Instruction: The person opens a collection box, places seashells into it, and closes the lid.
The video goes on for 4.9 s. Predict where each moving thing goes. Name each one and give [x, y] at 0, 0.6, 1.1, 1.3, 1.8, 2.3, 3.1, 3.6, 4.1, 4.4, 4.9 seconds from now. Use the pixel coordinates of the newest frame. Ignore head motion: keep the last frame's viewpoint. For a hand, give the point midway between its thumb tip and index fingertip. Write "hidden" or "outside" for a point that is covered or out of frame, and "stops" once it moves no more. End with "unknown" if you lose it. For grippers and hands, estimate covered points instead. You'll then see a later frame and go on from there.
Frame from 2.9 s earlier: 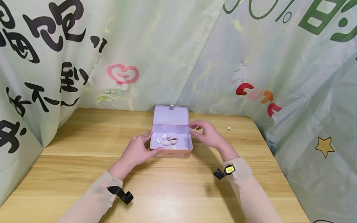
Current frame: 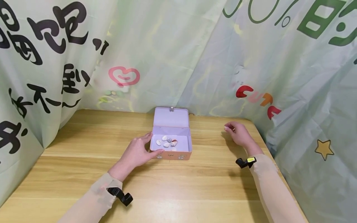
small white seashell: [226, 128] [212, 126] [199, 128] [194, 130] [183, 132] [178, 137] [178, 140] [182, 141] stops
left hand: [160, 142] [160, 142] [160, 142] [160, 142] [160, 142] [160, 142] [160, 142] [158, 137] [155, 127] [155, 123] [154, 118]
right hand: [229, 128] [215, 127] [200, 130] [196, 131] [184, 135] [178, 139] [180, 141] [184, 134] [191, 128] [193, 123] [192, 121]

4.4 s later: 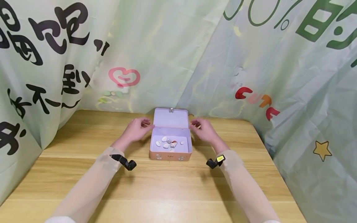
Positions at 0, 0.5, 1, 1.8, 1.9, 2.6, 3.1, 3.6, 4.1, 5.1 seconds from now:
pink tin box with hinged lid: [171, 136] [171, 136] [171, 135] [171, 132] [172, 132] [172, 132] [172, 135] [172, 138] [172, 141] [172, 143]
left hand: [155, 124] [154, 118] [157, 117] [156, 116] [156, 115] [158, 116] [159, 119] [159, 122] [157, 124] [157, 129]
right hand: [193, 124] [192, 122] [191, 122] [193, 119] [193, 118] [194, 119] [195, 121] [196, 125] [196, 129] [180, 142]

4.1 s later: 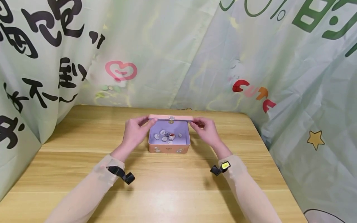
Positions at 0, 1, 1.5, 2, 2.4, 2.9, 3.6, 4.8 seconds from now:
left hand: [155, 117] [155, 122] [155, 124] [155, 127] [156, 130] [156, 135] [156, 140] [155, 138]
right hand: [194, 123] [178, 135] [175, 138] [175, 140] [174, 144] [173, 150] [173, 155] [173, 155]

